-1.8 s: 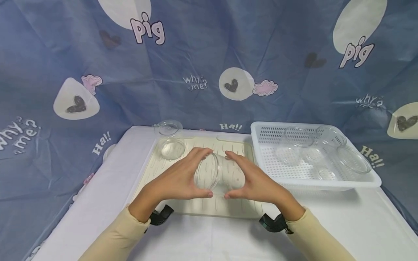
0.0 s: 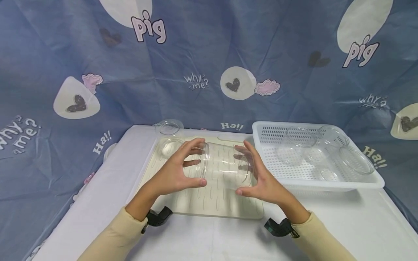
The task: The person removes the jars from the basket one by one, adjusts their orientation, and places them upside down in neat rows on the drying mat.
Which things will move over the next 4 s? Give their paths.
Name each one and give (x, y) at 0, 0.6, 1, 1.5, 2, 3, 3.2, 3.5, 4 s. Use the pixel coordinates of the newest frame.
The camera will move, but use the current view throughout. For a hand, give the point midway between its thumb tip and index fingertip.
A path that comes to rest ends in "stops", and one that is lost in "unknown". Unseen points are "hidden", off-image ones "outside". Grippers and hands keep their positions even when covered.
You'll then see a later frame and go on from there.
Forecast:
clear glass jar: (225, 164) (225, 165) (223, 167) (221, 168) (225, 167) (218, 148) (219, 143) (216, 140) (212, 143)
left hand: (203, 161) (200, 158) (199, 160) (197, 166) (168, 183) (155, 195) stops
right hand: (235, 166) (234, 164) (232, 165) (227, 164) (225, 163) (211, 142) (211, 138) (210, 134) (205, 137)

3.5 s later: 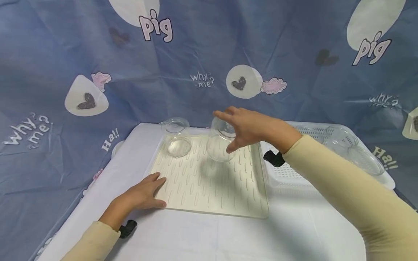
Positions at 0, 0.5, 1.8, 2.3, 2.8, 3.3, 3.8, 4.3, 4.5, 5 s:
clear glass jar: (221, 138) (218, 141) (213, 141) (213, 140) (212, 140) (212, 141) stops
right hand: (215, 132) (210, 136) (207, 132) (207, 133) (206, 133) (206, 132) stops

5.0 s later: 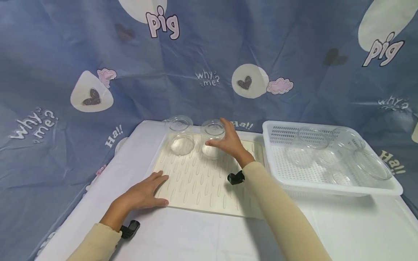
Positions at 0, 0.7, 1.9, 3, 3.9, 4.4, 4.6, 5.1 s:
clear glass jar: (307, 147) (307, 147) (307, 147) (301, 144) (308, 140) (303, 138) (302, 138) (299, 136)
right hand: (208, 129) (238, 128) (307, 135) (303, 139) (310, 132) (298, 130) (296, 130) (291, 127)

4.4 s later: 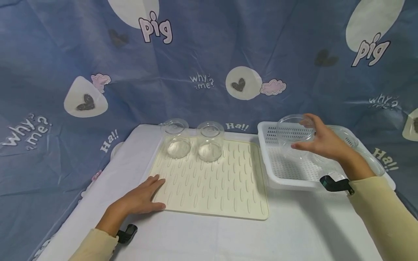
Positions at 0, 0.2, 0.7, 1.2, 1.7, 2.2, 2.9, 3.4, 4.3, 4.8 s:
clear glass jar: (295, 137) (294, 137) (291, 135) (276, 131) (249, 131) (239, 140) (231, 149) (227, 160) (227, 163) (229, 160)
right hand: (292, 130) (289, 130) (284, 127) (270, 124) (244, 128) (234, 137) (228, 147) (222, 158) (229, 162) (239, 158)

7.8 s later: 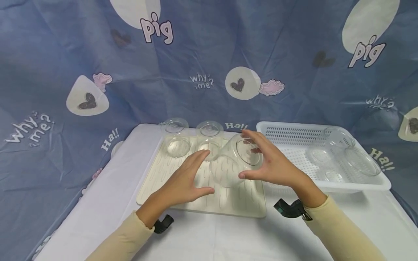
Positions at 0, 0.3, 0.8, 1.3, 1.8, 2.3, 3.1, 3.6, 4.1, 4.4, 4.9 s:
clear glass jar: (236, 160) (245, 158) (244, 160) (243, 160) (242, 161) (245, 158) (241, 139) (242, 134) (242, 137) (240, 138) (239, 140)
left hand: (207, 170) (176, 178) (156, 187) (158, 190) stops
right hand: (236, 153) (243, 151) (242, 153) (239, 153) (238, 154) (239, 151) (235, 133) (235, 125) (236, 126) (236, 129) unknown

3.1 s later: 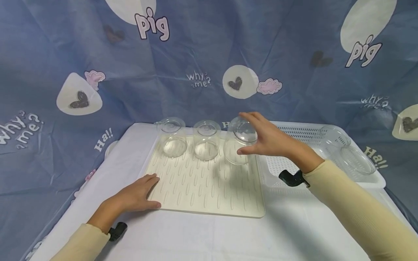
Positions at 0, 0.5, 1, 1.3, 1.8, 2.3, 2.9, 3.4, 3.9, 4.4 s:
right hand: (234, 133) (233, 124) (234, 126) (234, 129) unknown

